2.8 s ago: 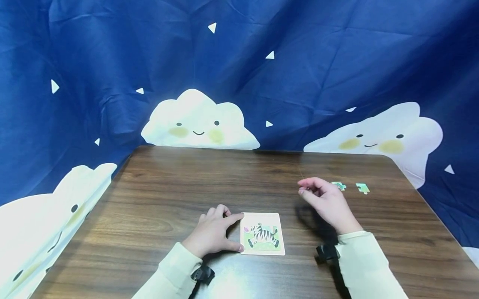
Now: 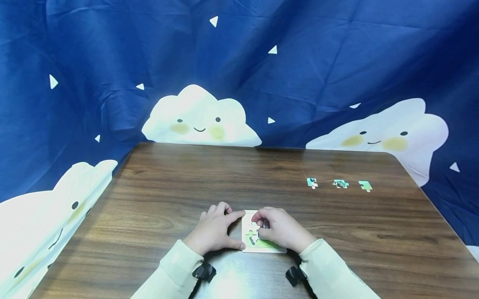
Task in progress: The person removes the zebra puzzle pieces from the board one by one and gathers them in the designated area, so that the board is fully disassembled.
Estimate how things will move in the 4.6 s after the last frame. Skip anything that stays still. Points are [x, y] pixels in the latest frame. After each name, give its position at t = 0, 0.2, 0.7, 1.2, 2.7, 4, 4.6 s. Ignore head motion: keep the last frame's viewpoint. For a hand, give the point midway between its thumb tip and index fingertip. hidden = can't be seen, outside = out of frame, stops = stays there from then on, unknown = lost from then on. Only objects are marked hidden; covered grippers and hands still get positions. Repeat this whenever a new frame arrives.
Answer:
pink zebra-face puzzle piece: [253, 227] [254, 225] [267, 219] [287, 209] [316, 202] hidden [318, 202]
right hand: [263, 227] [263, 225] [278, 216] [297, 209] [326, 201] [309, 200] [270, 230]

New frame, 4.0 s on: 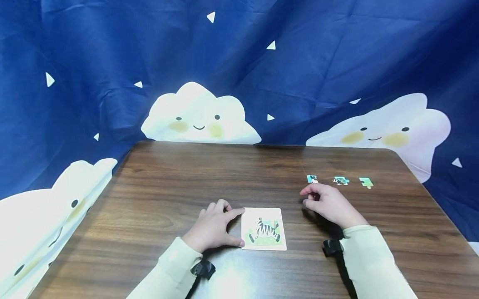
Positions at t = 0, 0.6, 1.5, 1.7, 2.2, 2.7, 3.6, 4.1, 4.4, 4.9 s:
black-and-white striped puzzle piece: [264, 228] [264, 228] [262, 226] [262, 225] [261, 224] [260, 223] [270, 222] [291, 223] [304, 222] [326, 217]
right hand: [309, 198] [270, 227] [270, 226] [271, 222] [270, 221] [270, 221] [281, 219] [303, 219] [315, 218] [337, 214]

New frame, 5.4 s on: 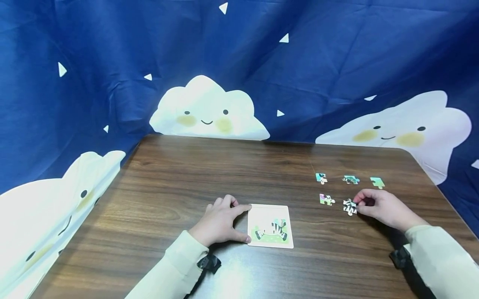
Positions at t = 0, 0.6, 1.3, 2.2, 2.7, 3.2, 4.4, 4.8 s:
black-and-white striped puzzle piece: [350, 207] [355, 203] [352, 200] [357, 199] stops
right hand: [361, 205] [366, 201] [360, 202] [368, 194] [348, 192] [299, 211] [290, 227] [290, 226]

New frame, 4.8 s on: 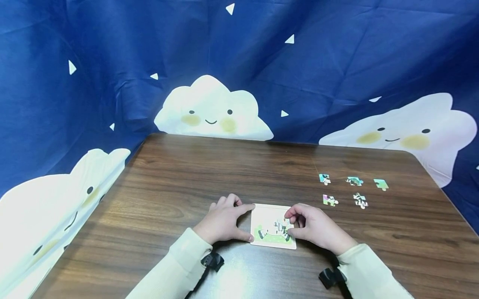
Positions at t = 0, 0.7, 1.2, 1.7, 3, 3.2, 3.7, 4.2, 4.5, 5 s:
green striped zebra-rump puzzle piece: [283, 223] [297, 210] [315, 201] [335, 194] [377, 197] [381, 199] [386, 201] stops
right hand: [293, 226] [307, 211] [325, 201] [344, 194] [387, 196] [391, 196] [394, 198] stops

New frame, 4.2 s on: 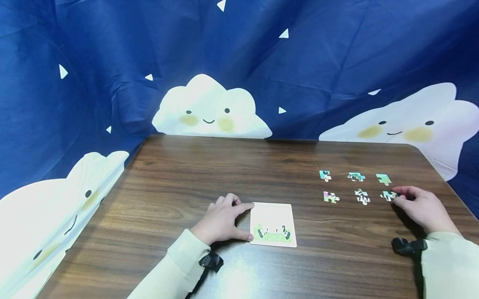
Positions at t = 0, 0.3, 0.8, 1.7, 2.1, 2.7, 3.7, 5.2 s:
right hand: [398, 193] [399, 193] [397, 194] [398, 186] [375, 183] [331, 188] [274, 225] [271, 231]

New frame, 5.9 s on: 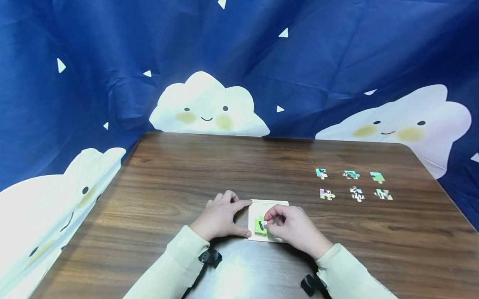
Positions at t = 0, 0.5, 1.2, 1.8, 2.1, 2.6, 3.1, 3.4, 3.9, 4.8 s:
green hoof corner puzzle piece: [261, 226] [275, 222] [312, 224] [331, 217] stops
right hand: [272, 223] [287, 219] [322, 222] [340, 216] [341, 214] [332, 210] [300, 217] [285, 225] [279, 233] [280, 232]

